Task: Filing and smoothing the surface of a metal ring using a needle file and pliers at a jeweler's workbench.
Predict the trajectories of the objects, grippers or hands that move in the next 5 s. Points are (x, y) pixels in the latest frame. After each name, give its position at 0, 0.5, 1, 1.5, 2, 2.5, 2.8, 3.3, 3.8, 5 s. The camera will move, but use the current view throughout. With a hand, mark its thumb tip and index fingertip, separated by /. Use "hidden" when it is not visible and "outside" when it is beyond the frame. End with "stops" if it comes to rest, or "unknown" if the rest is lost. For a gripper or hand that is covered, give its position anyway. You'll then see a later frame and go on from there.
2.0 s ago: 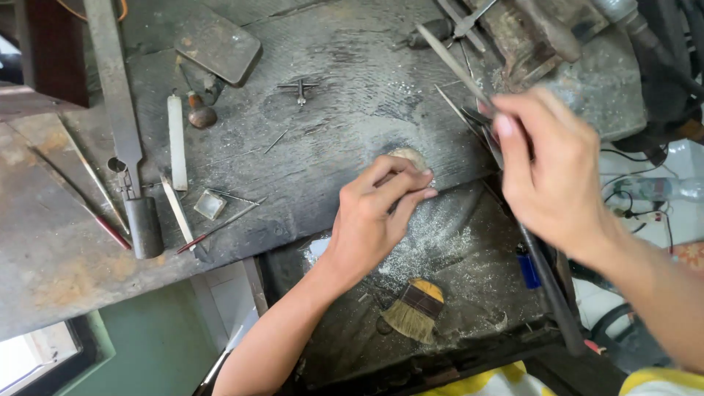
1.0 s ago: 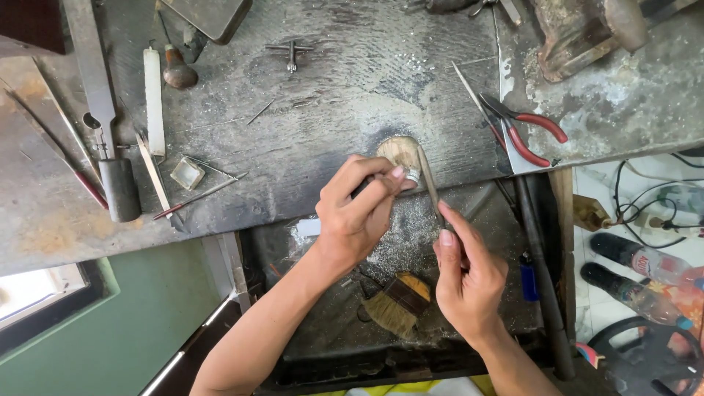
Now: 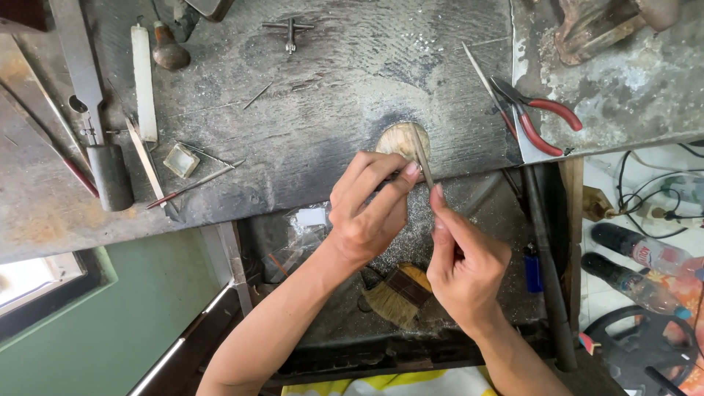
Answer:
metal needle file: (427, 172) (425, 172) (424, 167) (420, 159) (440, 181) (434, 197) (429, 180) (429, 170) (423, 152) (432, 189)
right hand: (439, 221)/(438, 198) (438, 223)/(428, 201) (434, 207)/(422, 187) (437, 221)/(427, 199) (455, 227)/(447, 201) (441, 228)/(431, 207) (443, 227)/(440, 206) (439, 209)/(425, 189) (446, 198)/(432, 175) (441, 225)/(431, 205)

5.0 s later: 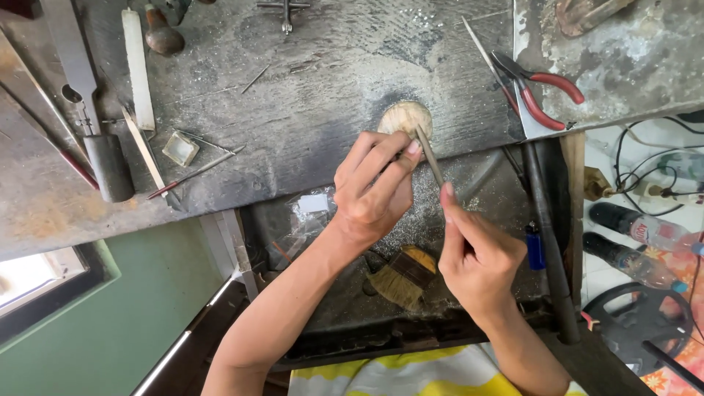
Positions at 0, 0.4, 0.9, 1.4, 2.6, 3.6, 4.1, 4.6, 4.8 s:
metal needle file: (436, 171) (440, 181) (440, 184) (438, 182) (435, 123) (462, 137) (452, 145) (442, 118) (444, 121)
silver metal ring: (419, 144) (420, 146) (420, 146) (420, 146) (429, 147) (430, 110) (426, 106) stops
left hand: (412, 142)/(419, 158) (414, 145)/(414, 158) (416, 145)/(413, 154) (411, 142)/(418, 157) (420, 144)/(421, 149) (421, 122)/(443, 104) (431, 116)/(444, 104) (430, 116)/(442, 114) (431, 120)/(443, 113)
right hand: (445, 206)/(436, 186) (454, 218)/(447, 200) (451, 219)/(449, 201) (446, 214)/(436, 194) (452, 174)/(448, 147) (476, 175)/(473, 151) (464, 182)/(461, 164) (449, 159)/(451, 142) (452, 165)/(452, 149)

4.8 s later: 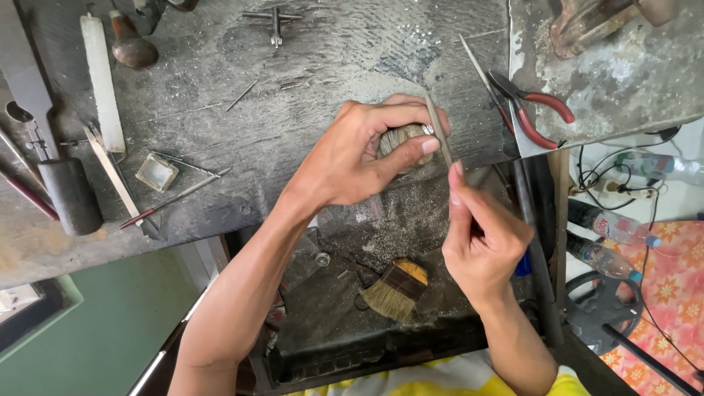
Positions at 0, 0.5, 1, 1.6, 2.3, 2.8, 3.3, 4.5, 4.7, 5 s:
metal needle file: (443, 144) (437, 126) (443, 149) (447, 163) (447, 165) (433, 121) (470, 152) (465, 146) (447, 155) (448, 172)
right hand: (451, 188)/(452, 173) (443, 177)/(445, 160) (449, 192)/(452, 177) (451, 197)/(453, 181) (448, 196)/(453, 181) (444, 178)/(448, 159) (473, 200)/(479, 177) (466, 190)/(475, 170) (449, 193)/(454, 176) (451, 205)/(459, 187)

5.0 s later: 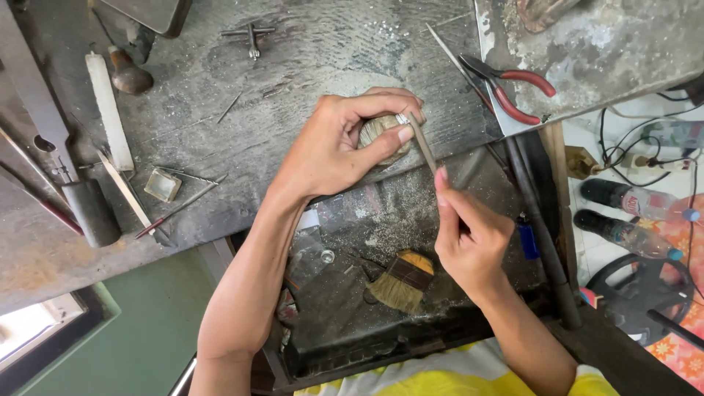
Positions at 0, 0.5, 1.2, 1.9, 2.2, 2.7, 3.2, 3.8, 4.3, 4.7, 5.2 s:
metal needle file: (428, 156) (405, 103) (431, 154) (440, 99) (444, 98) (456, 104) (436, 116) (427, 129) (422, 151) (419, 147) (409, 96)
silver metal ring: (403, 119) (404, 120) (407, 120) (410, 125) (410, 124) (417, 120) (407, 124) (404, 119) stops
left hand: (412, 135)/(425, 120) (413, 133)/(427, 126) (413, 135)/(424, 122) (412, 149)/(424, 117) (414, 147)/(423, 119) (428, 137)/(403, 127) (432, 134)/(410, 123) (409, 131)/(414, 113) (411, 129)/(415, 116) (409, 132)/(415, 114) (411, 130)/(417, 120)
right hand: (434, 189)/(438, 170) (426, 153)/(424, 132) (440, 191)/(444, 173) (451, 153)/(433, 131) (459, 152)/(442, 134) (472, 156)/(480, 123) (455, 169)/(464, 137) (439, 181)/(441, 156) (429, 194)/(429, 176) (424, 188)/(422, 171) (423, 160)/(419, 138)

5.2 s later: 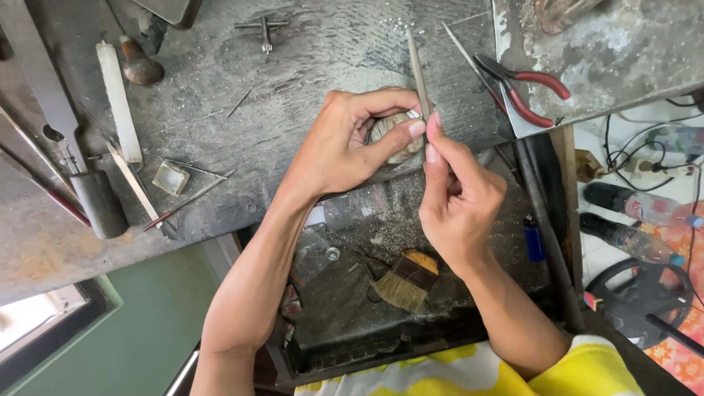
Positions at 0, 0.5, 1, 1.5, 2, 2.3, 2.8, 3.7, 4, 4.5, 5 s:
metal needle file: (421, 92) (431, 154) (423, 92) (433, 155) (422, 95) (427, 101) (453, 150) (432, 152) (447, 141) (434, 153) (431, 118)
right hand: (433, 157)/(431, 135) (432, 192)/(432, 174) (430, 158)/(429, 135) (433, 194)/(429, 174) (433, 157)/(425, 138) (436, 159)/(428, 142) (460, 194)/(461, 167) (433, 189)/(430, 170) (448, 184)/(447, 160) (438, 191)/(434, 171) (433, 167)/(427, 148)

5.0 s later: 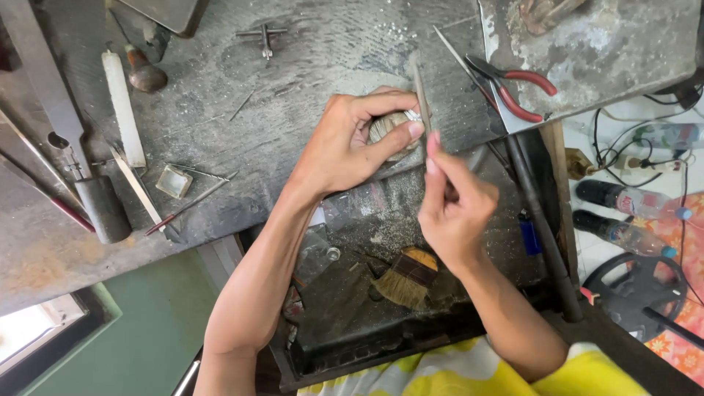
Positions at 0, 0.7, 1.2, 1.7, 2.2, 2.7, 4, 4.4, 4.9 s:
metal needle file: (425, 116) (422, 102) (429, 130) (436, 153) (431, 146) (421, 97) (433, 153) (428, 141) (436, 100)
right hand: (428, 163)/(422, 145) (430, 154)/(420, 139) (434, 177)/(426, 160) (449, 192)/(442, 173) (435, 180)/(427, 164) (432, 150)/(422, 136) (435, 188)/(432, 171) (430, 175)/(423, 162) (446, 148)/(447, 124)

